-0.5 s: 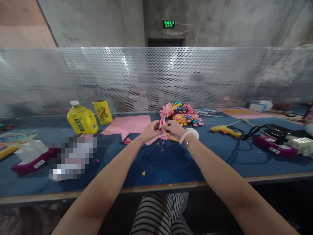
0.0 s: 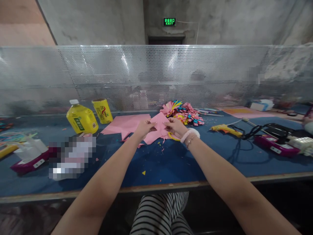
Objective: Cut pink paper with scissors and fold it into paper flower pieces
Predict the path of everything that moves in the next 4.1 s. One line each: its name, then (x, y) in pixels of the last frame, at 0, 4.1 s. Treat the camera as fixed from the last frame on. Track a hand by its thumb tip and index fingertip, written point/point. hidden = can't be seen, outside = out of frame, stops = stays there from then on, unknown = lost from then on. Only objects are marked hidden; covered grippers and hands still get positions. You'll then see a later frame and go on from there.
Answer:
small pink paper square: (160, 123) (152, 125)
yellow-handled scissors: (172, 137) (169, 129)
left hand: (159, 123)/(157, 123) (153, 119)/(153, 121)
right hand: (162, 123)/(166, 122) (163, 129)/(167, 133)

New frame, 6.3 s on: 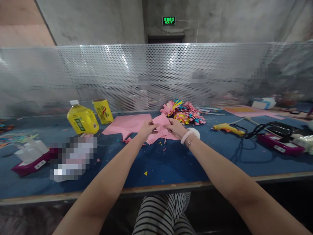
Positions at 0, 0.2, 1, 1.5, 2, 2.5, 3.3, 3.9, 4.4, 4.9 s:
left hand: (161, 125)/(158, 124) (160, 122)/(159, 123) (156, 124)/(156, 122) (152, 123)/(156, 121) (159, 122)/(154, 117) (161, 122)/(160, 118) (160, 118)/(161, 118) (163, 119)/(165, 120) (165, 122)/(167, 125) (165, 123)/(167, 125)
right hand: (163, 126)/(164, 124) (163, 127)/(164, 124) (165, 124)/(166, 121) (169, 122)/(167, 119) (163, 122)/(166, 124) (161, 123)/(165, 128) (158, 126)/(162, 130) (162, 120)/(161, 119) (163, 120)/(161, 122) (164, 120)/(163, 122)

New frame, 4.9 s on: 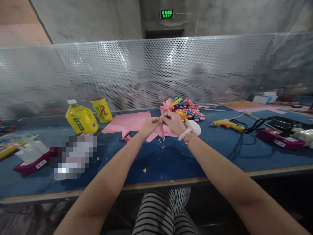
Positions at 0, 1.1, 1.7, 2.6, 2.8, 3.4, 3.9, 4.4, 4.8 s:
left hand: (163, 120)/(165, 122) (165, 121)/(164, 125) (165, 122)/(164, 124) (159, 116)/(157, 118) (159, 117)/(156, 119) (162, 126)/(161, 125) (159, 117)/(158, 118) stops
right hand: (162, 117)/(161, 119) (162, 118)/(162, 119) (163, 116)/(163, 117) (158, 120)/(161, 122) (159, 121)/(162, 123) (165, 116)/(166, 110) (159, 121)/(160, 121) (159, 123)/(159, 118) (159, 123)/(159, 118)

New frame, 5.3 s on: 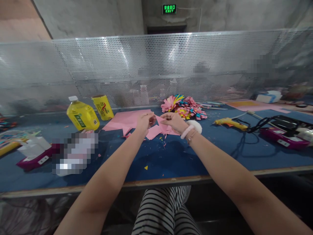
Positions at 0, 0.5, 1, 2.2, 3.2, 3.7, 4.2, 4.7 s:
small pink paper square: (160, 121) (161, 121) (163, 121) (166, 120) stops
left hand: (156, 113)/(154, 116) (158, 113)/(157, 118) (159, 115)/(159, 117) (168, 125)/(164, 123) (168, 127)/(163, 125) (170, 128)/(165, 127) (169, 129)/(164, 128) (167, 132)/(164, 130)
right hand: (160, 123)/(160, 118) (161, 122)/(162, 118) (162, 121)/(163, 118) (164, 117)/(166, 114) (165, 116)/(167, 113) (166, 114)/(169, 111) (164, 118)/(165, 115) (164, 121)/(165, 119)

